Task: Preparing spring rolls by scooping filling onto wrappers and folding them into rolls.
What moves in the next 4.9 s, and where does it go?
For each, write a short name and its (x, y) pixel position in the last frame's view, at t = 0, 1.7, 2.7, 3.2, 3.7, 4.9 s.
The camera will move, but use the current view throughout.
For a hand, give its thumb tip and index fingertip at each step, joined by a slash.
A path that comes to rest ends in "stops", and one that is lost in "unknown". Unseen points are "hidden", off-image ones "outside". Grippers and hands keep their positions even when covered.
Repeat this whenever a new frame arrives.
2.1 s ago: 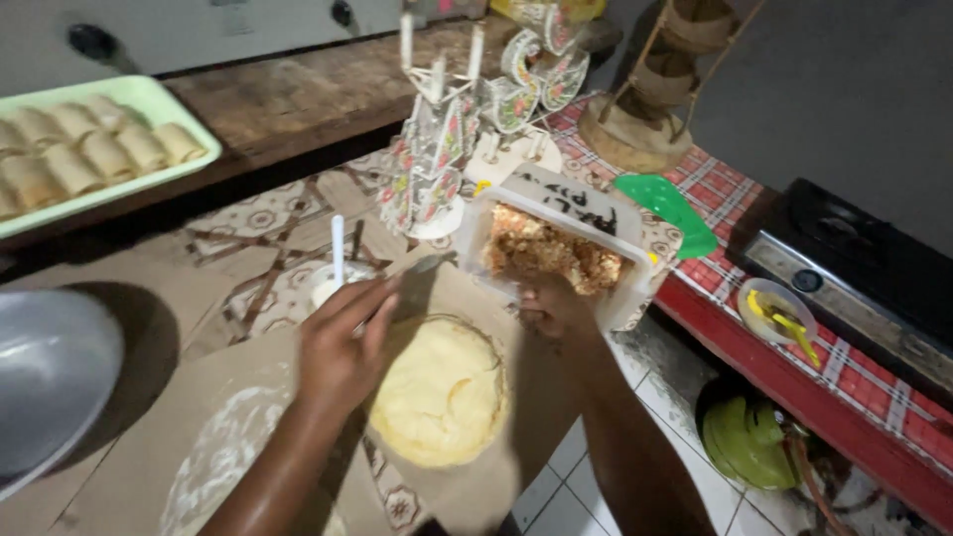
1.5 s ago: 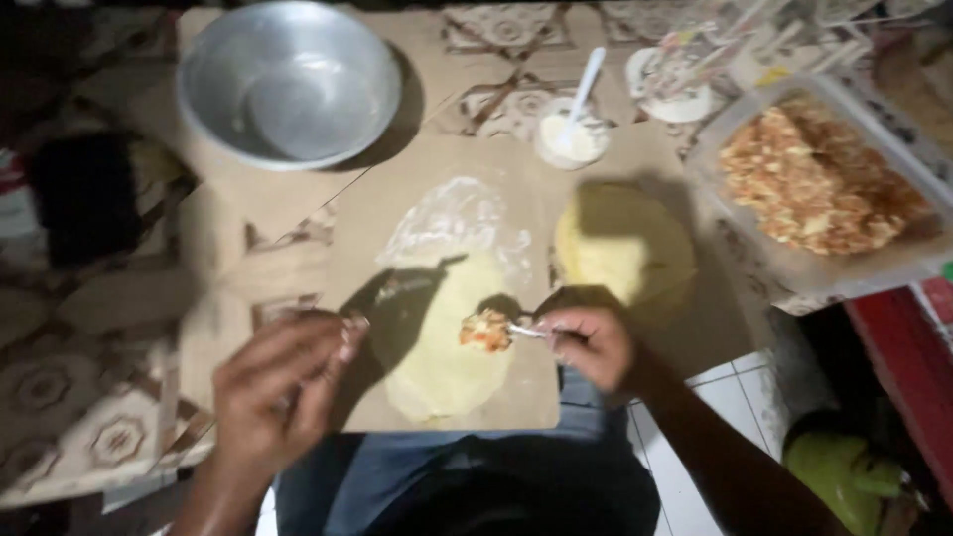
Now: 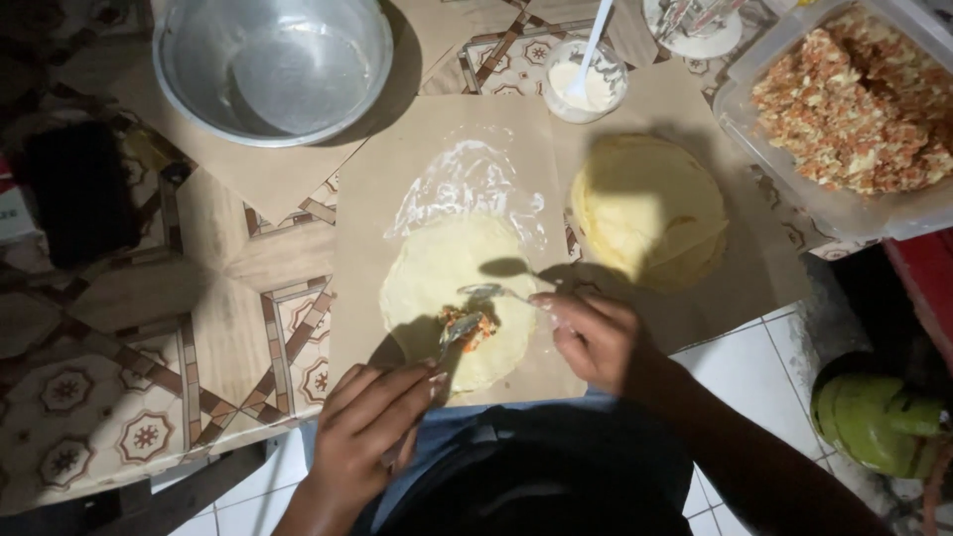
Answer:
metal spoon: (499, 292) hidden (695, 137) (702, 129) (613, 199) (495, 297)
metal spoon: (454, 337) (405, 330) hidden hidden (370, 318) (438, 341)
left hand: (419, 413)/(435, 383) (420, 318)/(449, 306) unknown
right hand: (566, 319)/(540, 300) (726, 133)/(741, 139) (726, 146)/(716, 134) (730, 135)/(712, 137) (657, 202)/(632, 199) (555, 320)/(540, 300)

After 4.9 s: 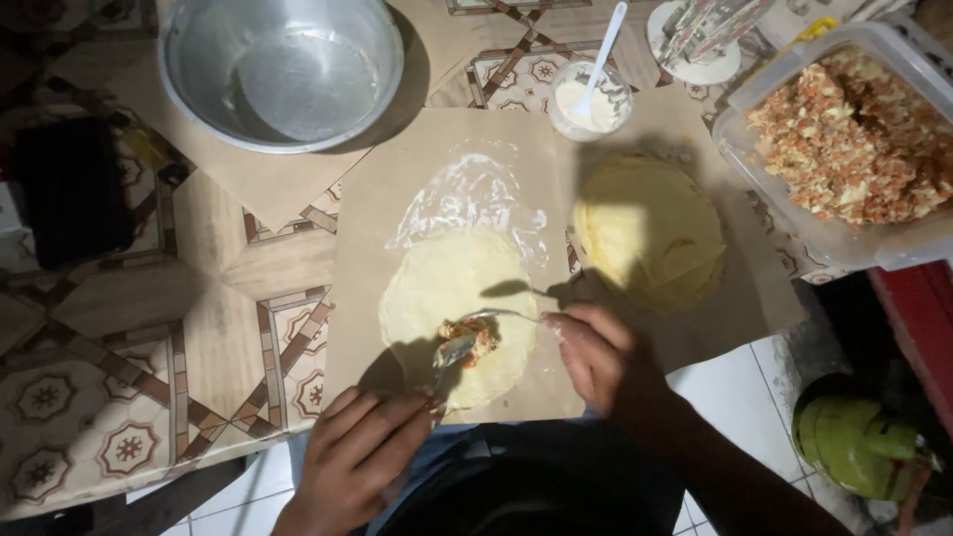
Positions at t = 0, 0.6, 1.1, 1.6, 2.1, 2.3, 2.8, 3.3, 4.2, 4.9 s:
metal spoon: (503, 314) (503, 335) (704, 148) (710, 150) (704, 138) (581, 229) (501, 313) (512, 322) (532, 338) (551, 319)
metal spoon: (450, 360) (418, 339) (371, 346) (376, 340) (383, 330) (387, 324) (448, 346) (447, 353) (447, 329) (434, 326)
left hand: (407, 451)/(433, 411) (385, 398)/(398, 377) (306, 392)/(334, 366) unknown
right hand: (563, 339)/(549, 319) (575, 357)/(555, 340) (744, 191)/(739, 203) (730, 156)/(727, 153) (727, 160)/(717, 155) (640, 247)/(627, 233) (559, 320)/(539, 307) (580, 340)/(560, 325) (588, 349)/(576, 341) (605, 326)/(594, 316)

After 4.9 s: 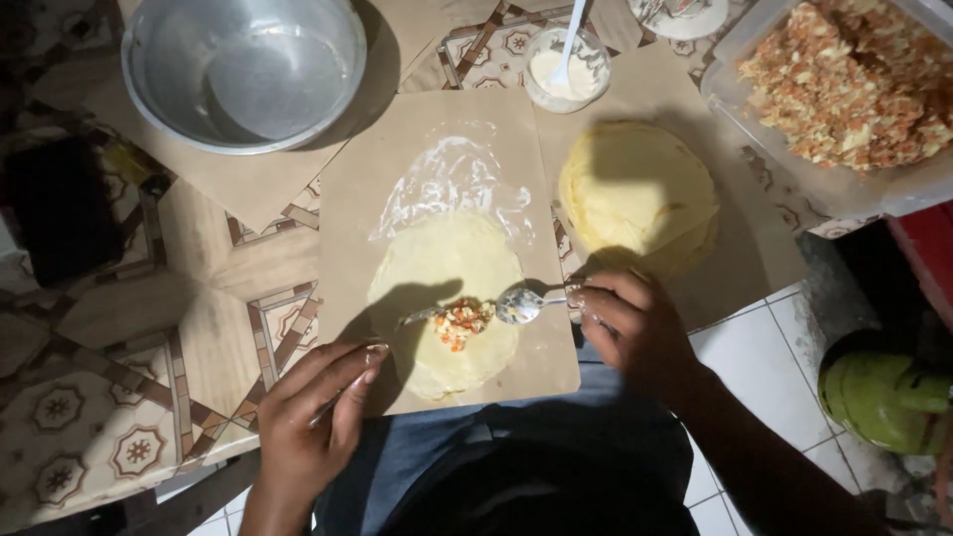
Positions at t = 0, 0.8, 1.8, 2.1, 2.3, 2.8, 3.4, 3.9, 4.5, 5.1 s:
metal spoon: (536, 304) (510, 317) (820, 112) (780, 125) (780, 129) (722, 105) (589, 245) (480, 316) (468, 281) (475, 330)
metal spoon: (410, 322) (413, 329) (710, 200) (739, 234) (617, 261) (376, 376) (281, 361) (389, 361) (376, 337) (387, 343)
portion of orange and white filling: (462, 322) (457, 325) (450, 333) stops
left hand: (369, 372)/(378, 354) (378, 390)/(388, 376) (640, 232)/(718, 227) (691, 268)/(745, 265) (587, 311)/(618, 302) (441, 322)/(461, 306) (236, 457)/(242, 429) (344, 452)/(373, 421) (346, 400)/(353, 376) (353, 395)/(358, 381)
right hand: (591, 307)/(579, 297) (571, 307)/(555, 306) (866, 152)/(852, 145) (798, 165)/(803, 152) (772, 170)/(793, 127) (744, 139)/(746, 132) (631, 273)/(620, 254) (559, 351)/(511, 318) (525, 298)/(498, 282) (542, 337)/(504, 327)

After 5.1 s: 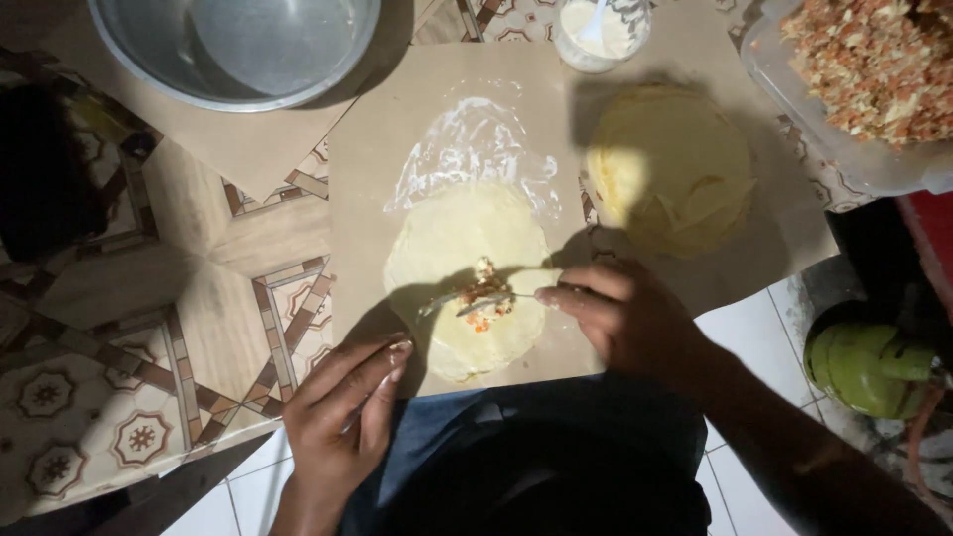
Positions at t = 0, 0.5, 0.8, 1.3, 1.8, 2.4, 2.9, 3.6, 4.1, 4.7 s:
metal spoon: (506, 298) (520, 305) (500, 302) (645, 183) (814, 118) (783, 147) stops
metal spoon: (427, 311) (436, 311) (437, 310) (484, 278) (833, 76) (768, 124) stops
thin pale yellow spring roll wrapper: (466, 280) (466, 280) (466, 280) (466, 280) (466, 280) (466, 280) (482, 284) (460, 296) (459, 288) (446, 268)
left hand: (397, 366)/(403, 351) (408, 364)/(416, 348) (411, 365)/(419, 350) (454, 376)/(464, 332) (780, 96)/(809, 90) (756, 206)/(751, 203) (550, 273)/(555, 283) (508, 280)/(508, 282) (465, 282)/(474, 280) (376, 294)/(391, 285)
right hand: (580, 305)/(542, 295) (597, 315)/(568, 298) (564, 312)/(541, 301) (680, 260)/(665, 240) (823, 166)/(828, 161) (792, 289)/(790, 274) (587, 351)/(572, 317) (509, 371)/(492, 340) (483, 384)/(466, 371) (446, 356)/(426, 350)

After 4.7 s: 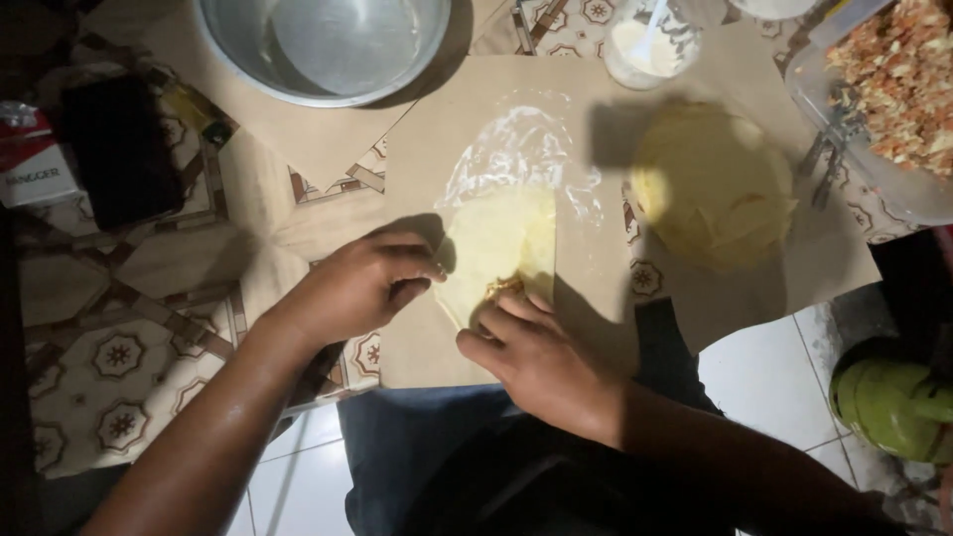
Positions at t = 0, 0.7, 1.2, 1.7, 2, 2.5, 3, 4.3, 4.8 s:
thin pale yellow spring roll wrapper: (496, 268) (521, 273) (531, 287) (530, 274) (524, 269) (511, 259) (507, 262) (515, 265) (516, 267)
left hand: (429, 287)/(444, 279) (485, 267)/(487, 261) (548, 265)/(547, 265) (529, 165)/(591, 157) (436, 87)/(465, 66) (462, 188)/(471, 176) (449, 181)/(456, 180) (458, 191)/(465, 187) (459, 199)/(467, 196)
right hand: (494, 351)/(476, 344) (532, 385)/(504, 348) (563, 391)/(541, 338) (593, 340)/(580, 327) (542, 269)/(551, 257) (524, 250)/(532, 241) (506, 233)/(514, 235) (530, 252)/(537, 244) (530, 248)/(537, 241)

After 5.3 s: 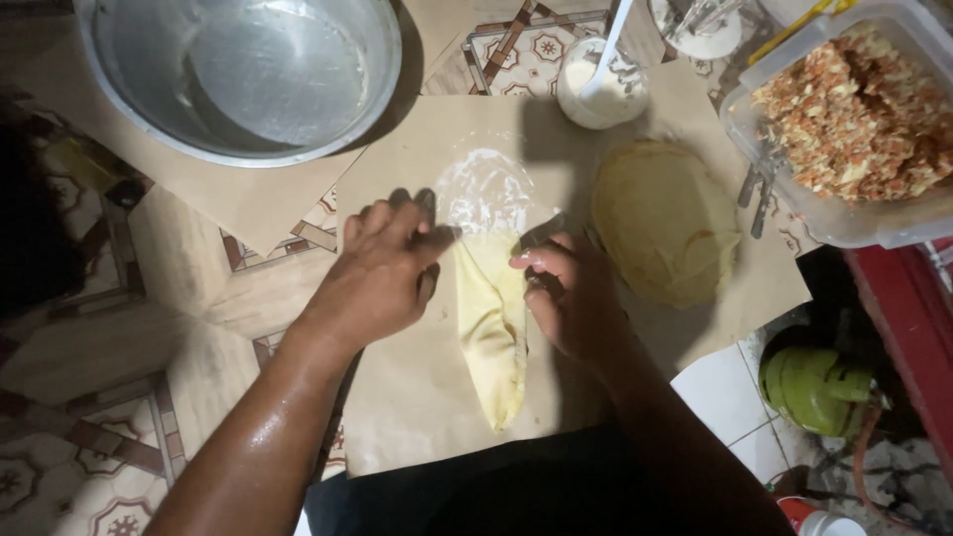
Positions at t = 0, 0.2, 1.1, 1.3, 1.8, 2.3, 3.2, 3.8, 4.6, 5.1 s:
left hand: (433, 275)/(452, 250) (432, 277)/(451, 266) (410, 258)/(431, 246) (398, 265)/(433, 239) (396, 265)/(430, 238) (408, 266)/(426, 247) (402, 256)/(418, 239) (388, 247)/(402, 230) (417, 269)/(434, 265) (520, 423)/(514, 412)
right hand: (533, 283)/(513, 266) (509, 274)/(480, 277) (618, 181)/(606, 146) (616, 117)/(624, 83) (615, 132)/(603, 102) (566, 267)/(522, 237) (511, 231)/(471, 228) (477, 242)/(433, 249) (558, 247)/(549, 237) (555, 421)/(542, 411)

